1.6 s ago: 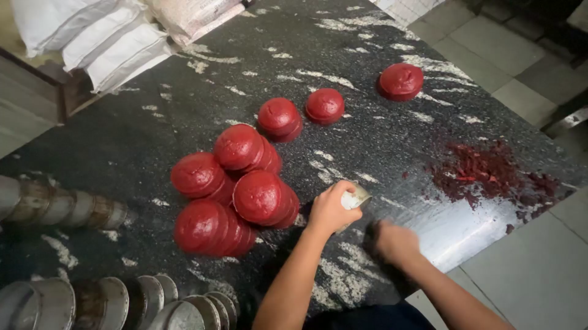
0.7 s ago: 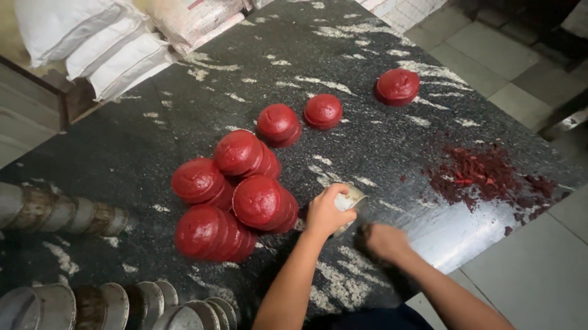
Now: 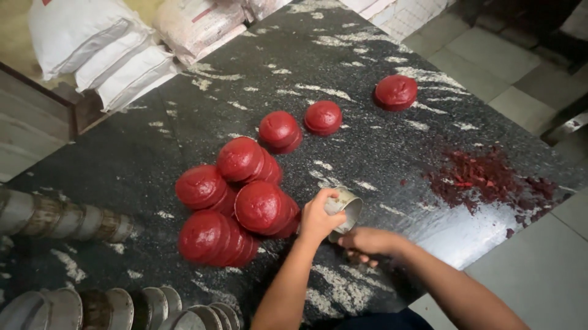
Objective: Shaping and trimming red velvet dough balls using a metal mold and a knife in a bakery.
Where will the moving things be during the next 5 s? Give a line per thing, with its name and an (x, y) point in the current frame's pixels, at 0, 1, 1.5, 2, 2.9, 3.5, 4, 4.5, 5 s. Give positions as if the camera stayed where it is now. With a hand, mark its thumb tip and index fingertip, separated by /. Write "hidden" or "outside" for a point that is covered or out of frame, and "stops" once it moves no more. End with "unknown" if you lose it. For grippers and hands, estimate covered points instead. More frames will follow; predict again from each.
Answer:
black-handled knife: (347, 236) (353, 235) (357, 223) (354, 232) (350, 235) (345, 240) (345, 248) (355, 233) (348, 242)
left hand: (343, 211)/(335, 192) (345, 213)/(337, 195) (341, 219)/(325, 200) (346, 215)/(333, 195) (341, 222)/(330, 201) (350, 219)/(337, 201) (351, 217)/(339, 199) stops
right hand: (347, 237)/(353, 248) (361, 239)/(364, 242) (352, 230)/(357, 233) (353, 247)/(356, 245) (348, 233)/(357, 246) (349, 236)/(356, 246) (339, 243)/(349, 254) (359, 244)/(359, 243) (356, 245)/(356, 246)

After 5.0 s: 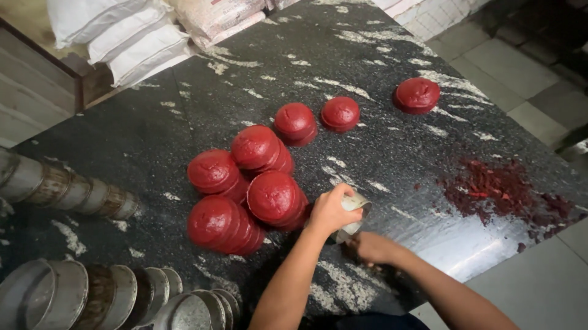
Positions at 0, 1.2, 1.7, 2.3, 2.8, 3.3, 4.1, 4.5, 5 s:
round metal cake mold: (352, 211) (344, 222) (350, 217) (356, 223) (349, 217) (348, 217) (350, 224) (352, 217) (344, 225)
black-handled knife: (352, 241) (362, 228) (346, 243) (349, 251) (355, 239) (367, 229) (368, 226) (349, 243) (366, 227)
left hand: (360, 212)/(349, 194) (349, 221)/(343, 200) (355, 219)/(348, 201) (356, 219)/(348, 201) (351, 222)/(342, 201) (351, 221)/(343, 201) (354, 222)/(346, 204) (356, 220)/(350, 203) (351, 227)/(340, 205)
right hand: (360, 245)/(360, 246) (360, 240)/(367, 245) (343, 244)/(356, 255) (356, 251)/(360, 257) (351, 247)/(360, 247) (362, 255)/(366, 257) (365, 237)/(371, 239) (346, 245)/(357, 257) (364, 243)/(368, 245)

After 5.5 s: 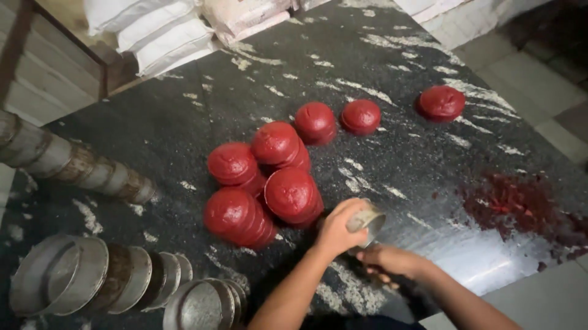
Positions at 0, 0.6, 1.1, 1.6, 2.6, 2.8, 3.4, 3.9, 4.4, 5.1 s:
round metal cake mold: (366, 223) (368, 222) (361, 227) (366, 223) (362, 227) (367, 223) (365, 226) (355, 224) (369, 212) (368, 209)
black-handled knife: (359, 252) (357, 250) (381, 232) (363, 255) (360, 257) (363, 253) (363, 254) (370, 268) (386, 266) (386, 255)
left hand: (364, 228)/(358, 201) (372, 227)/(363, 207) (369, 230)/(360, 205) (366, 233)/(360, 205) (363, 229)/(358, 209) (363, 234)/(359, 209) (366, 231)/(358, 206) (353, 216)/(339, 200) (369, 227)/(361, 200) (371, 215)/(359, 184)
right hand: (366, 252)/(376, 267) (357, 251)/(365, 265) (377, 247)/(386, 255) (365, 255)/(368, 266) (365, 262)/(364, 268) (366, 252)/(372, 261) (359, 260)/(369, 267) (384, 289)/(369, 252) (387, 280)/(382, 261) (389, 266)/(388, 244)

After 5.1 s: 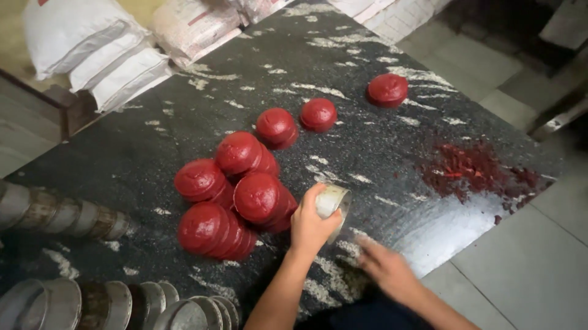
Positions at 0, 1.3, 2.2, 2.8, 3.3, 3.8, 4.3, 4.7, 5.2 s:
round metal cake mold: (334, 208) (350, 221) (348, 234) (345, 256) (348, 248) (350, 242) stops
black-handled knife: (362, 249) (358, 242) (369, 253) (358, 276) (363, 273) (370, 260) (376, 257) (371, 264) (378, 260)
left hand: (338, 213)/(321, 186) (334, 230)/(324, 207) (342, 241)/(333, 219) (340, 244)/(338, 221) (342, 244)/(337, 219) (350, 242)/(343, 215) (345, 249)/(338, 222) (345, 247)/(340, 221) (345, 252)/(339, 228)
right hand: (366, 259)/(362, 239) (363, 251)/(347, 223) (364, 252)/(352, 222) (355, 279)/(336, 249) (357, 272)/(343, 240) (363, 261)/(354, 232) (370, 256)/(361, 231) (364, 265)/(355, 239) (368, 256)/(361, 234)

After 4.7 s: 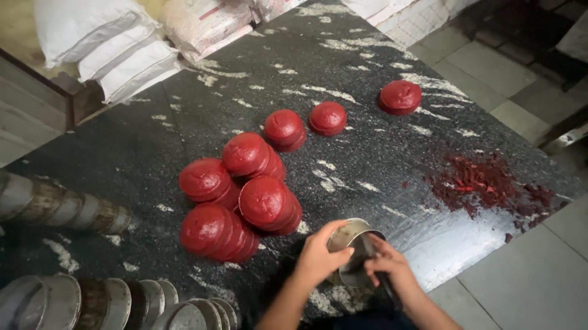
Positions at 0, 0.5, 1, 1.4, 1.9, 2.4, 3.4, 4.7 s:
round metal cake mold: (355, 250) (356, 246) (356, 245) (355, 244) (345, 235) (341, 229) (355, 255) (353, 242)
black-handled knife: (378, 266) (385, 262) (381, 264) (382, 262) (372, 245) (386, 265) (366, 278) (378, 265)
left hand: (353, 250)/(347, 222) (353, 255)/(346, 229) (349, 250)/(345, 227) (350, 251)/(342, 226) (341, 229)/(337, 208) (344, 252)/(338, 224) (351, 257)/(346, 224) (355, 262)/(348, 231)
right hand: (370, 267)/(362, 240) (374, 259)/(367, 236) (372, 259)/(367, 233) (373, 254)/(371, 232) (385, 267)/(366, 232) (394, 267)/(395, 277) (357, 267)/(348, 251) (372, 254)/(363, 243)

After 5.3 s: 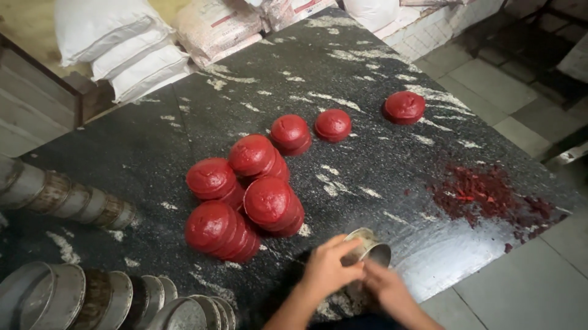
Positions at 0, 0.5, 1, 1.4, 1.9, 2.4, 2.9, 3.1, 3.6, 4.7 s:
round metal cake mold: (365, 253) (358, 268) (353, 256) (356, 256) (354, 251) (345, 230) (336, 217) (342, 222) (341, 219) (332, 219)
black-handled knife: (369, 278) (360, 291) (365, 280) (365, 285) (363, 272) (382, 271) (372, 283) (376, 248) (370, 247) (400, 248)
left hand: (360, 265)/(356, 238) (359, 261)/(357, 231) (355, 262)/(350, 229) (354, 261)/(351, 224) (354, 252)/(356, 228) (341, 248)/(335, 218) (338, 242)/(326, 212) (339, 246)/(328, 210) (339, 239)/(329, 209) (329, 251)/(333, 227)
right hand: (365, 269)/(357, 260) (352, 283)/(348, 284) (357, 268)/(351, 268) (354, 271)/(348, 270) (373, 283)/(358, 268) (384, 288)/(379, 252) (375, 290)/(378, 277) (380, 262)/(376, 237) (366, 262)/(361, 235) (394, 255)/(392, 260)

